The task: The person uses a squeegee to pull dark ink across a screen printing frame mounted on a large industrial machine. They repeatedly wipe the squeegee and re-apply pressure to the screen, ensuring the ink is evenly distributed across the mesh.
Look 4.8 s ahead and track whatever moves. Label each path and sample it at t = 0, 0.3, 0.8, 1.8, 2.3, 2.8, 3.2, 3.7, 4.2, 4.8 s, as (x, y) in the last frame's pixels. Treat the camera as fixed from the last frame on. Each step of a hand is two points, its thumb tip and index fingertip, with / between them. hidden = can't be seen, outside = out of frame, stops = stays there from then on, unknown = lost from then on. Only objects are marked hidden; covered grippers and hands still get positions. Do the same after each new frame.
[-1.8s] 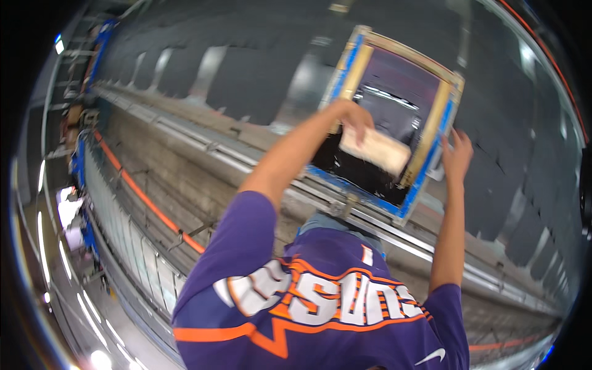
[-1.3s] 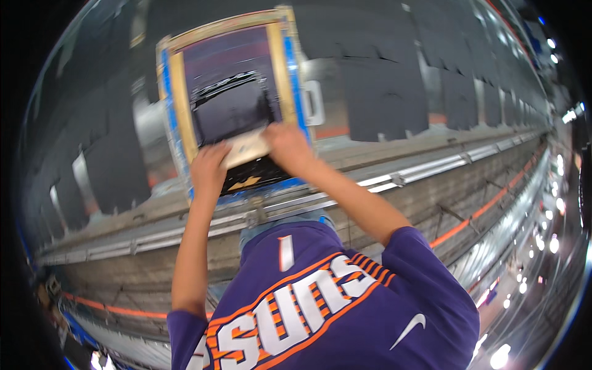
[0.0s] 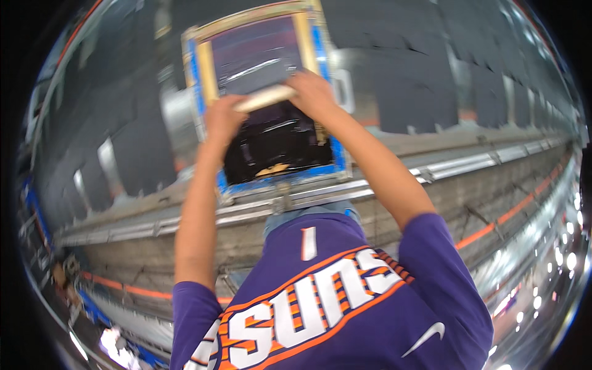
wooden squeegee: (265, 98) (280, 159) (281, 164) (160, 181) (142, 141) (134, 130) (156, 184) (151, 150) (162, 185) (119, 205)
wooden printing screen with blue tape: (266, 102) (266, 102) (264, 99) (152, 141) (152, 141) (152, 141) (152, 141) (152, 141) (165, 131) (111, 163)
left hand: (243, 115)/(246, 99) (259, 170)/(264, 157) (265, 182)/(266, 161) (147, 191)/(153, 181) (133, 153)/(136, 139) (126, 141)/(126, 130) (147, 192)/(146, 183) (140, 160)/(142, 150) (155, 195)/(152, 183) (119, 216)/(114, 205)
right hand: (293, 97)/(286, 85) (308, 157)/(307, 131) (337, 55)/(338, 51) (180, 115)/(185, 109) (155, 134)/(154, 132) (149, 121)/(147, 118) (172, 183)/(163, 174) (166, 148)/(160, 140) (195, 101)/(202, 90) (118, 140)/(123, 135)

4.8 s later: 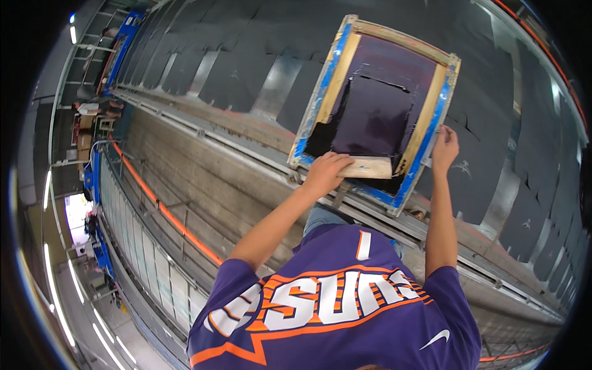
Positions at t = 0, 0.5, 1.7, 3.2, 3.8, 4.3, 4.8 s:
wooden squeegee: (363, 167) (333, 150) (358, 95) (341, 151) (332, 165) (253, 111) (214, 76)
wooden printing screen with blue tape: (377, 115) (352, 107) (344, 103) (344, 103) (351, 109) (286, 82) (246, 73)
left hand: (339, 174)/(352, 159) (315, 148)/(325, 140) (337, 89)/(346, 84) (317, 152)/(328, 143) (316, 159)/(334, 154) (242, 125)/(246, 108) (210, 87)/(210, 79)
right hand: (443, 126)/(443, 126) (411, 118)/(415, 119) (376, 108)/(378, 97) (366, 167)/(365, 149) (414, 121)/(419, 116) (345, 78)/(347, 77) (290, 70)/(294, 68)

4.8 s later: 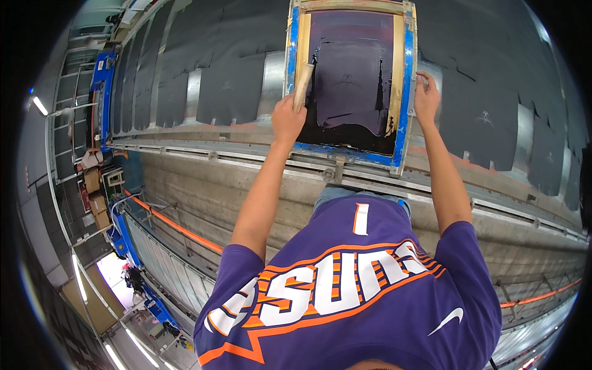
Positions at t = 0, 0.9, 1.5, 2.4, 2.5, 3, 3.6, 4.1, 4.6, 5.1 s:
wooden squeegee: (302, 89) (366, 130) (335, 104) (357, 91) (355, 101) (357, 55) (362, 61) (352, 143) (351, 113) (360, 106)
left hand: (302, 104)/(297, 93) (348, 116)/(366, 118) (322, 117)/(320, 103) (333, 87)/(343, 75) (331, 106)/(343, 95) (337, 59)/(341, 50) (340, 65)/(343, 59) (332, 145)/(336, 135) (334, 115)/(340, 110) (334, 105)/(344, 99)
right hand: (419, 77)/(418, 73) (410, 72)/(407, 70) (421, 76)/(419, 73) (382, 93)/(377, 78) (381, 114)/(375, 98) (385, 66)/(379, 53) (390, 69)/(386, 57) (380, 155)/(375, 139) (376, 119)/(385, 117) (386, 119)/(381, 102)

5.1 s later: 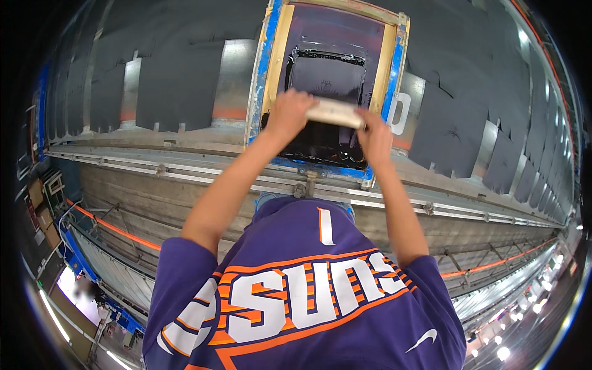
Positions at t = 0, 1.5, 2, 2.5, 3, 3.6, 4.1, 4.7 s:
wooden squeegee: (333, 113) (190, 128) (183, 58) (183, 120) (188, 95) (183, 119) (190, 98) (188, 133)
wooden printing screen with blue tape: (328, 85) (205, 76) (194, 79) (194, 79) (194, 79) (194, 79) (194, 79) (208, 72)
left hand: (303, 109)/(315, 103) (174, 136)/(179, 123) (172, 67)/(177, 55) (167, 122)/(173, 112) (170, 97)/(177, 90) (170, 122)/(176, 110) (171, 99)/(177, 93) (176, 137)/(182, 127)
right hand: (360, 128)/(358, 111) (254, 60)/(257, 59) (189, 56)/(197, 34) (206, 127)/(196, 110) (211, 104)/(201, 86) (196, 123)/(208, 113) (214, 105)/(207, 89) (262, 57)/(271, 52)

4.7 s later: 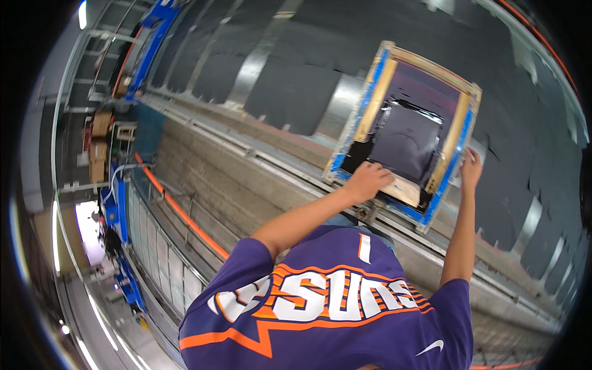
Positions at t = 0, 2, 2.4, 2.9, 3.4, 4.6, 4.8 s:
wooden squeegee: (396, 188) (295, 113) (299, 112) (290, 131) (310, 77) (231, 118) (213, 114)
wooden printing screen with blue tape: (407, 135) (286, 87) (286, 87) (286, 87) (286, 87) (236, 78) (218, 77)
left hand: (378, 184)/(392, 179) (279, 108)/(286, 104) (279, 111)/(289, 104) (275, 131)/(284, 124) (294, 78)/(298, 71) (218, 123)/(224, 112) (202, 117)/(209, 107)
right hand: (466, 150)/(467, 148) (311, 122)/(310, 110) (316, 125)/(315, 111) (303, 138)/(313, 136) (325, 84)/(330, 76) (289, 71)/(295, 72) (262, 72)/(267, 73)

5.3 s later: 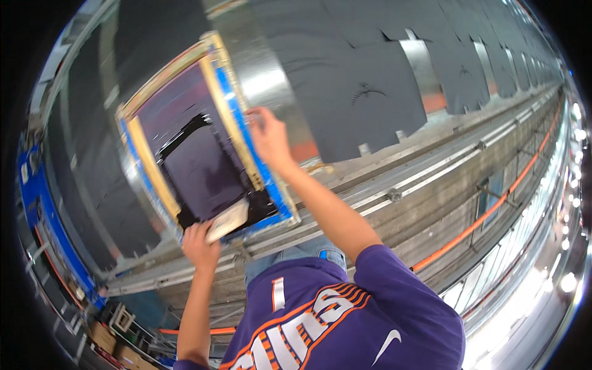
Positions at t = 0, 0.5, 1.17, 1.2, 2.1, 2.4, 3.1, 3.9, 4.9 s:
wooden squeegee: (225, 222) (210, 240) (206, 250) (206, 251) (195, 249) (196, 250) (206, 248) (201, 247) (213, 239)
wooden printing screen with blue tape: (204, 148) (223, 124) (211, 121) (211, 122) (206, 115) (205, 115) (208, 117) (207, 114) (216, 120)
left hand: (213, 235)/(210, 223) (205, 241)/(198, 230) (204, 246)/(194, 238) (203, 246)/(194, 238) (194, 244)/(189, 235) (196, 244)/(189, 236) (202, 245)/(195, 234) (200, 242)/(192, 234) (210, 239)/(201, 231)
right hand: (250, 118)/(251, 112) (246, 125)/(242, 115) (240, 131)/(235, 124) (240, 131)/(234, 124) (232, 135)/(233, 121) (231, 136)/(232, 123) (240, 131)/(238, 123) (235, 131)/(234, 122) (245, 130)/(242, 116)

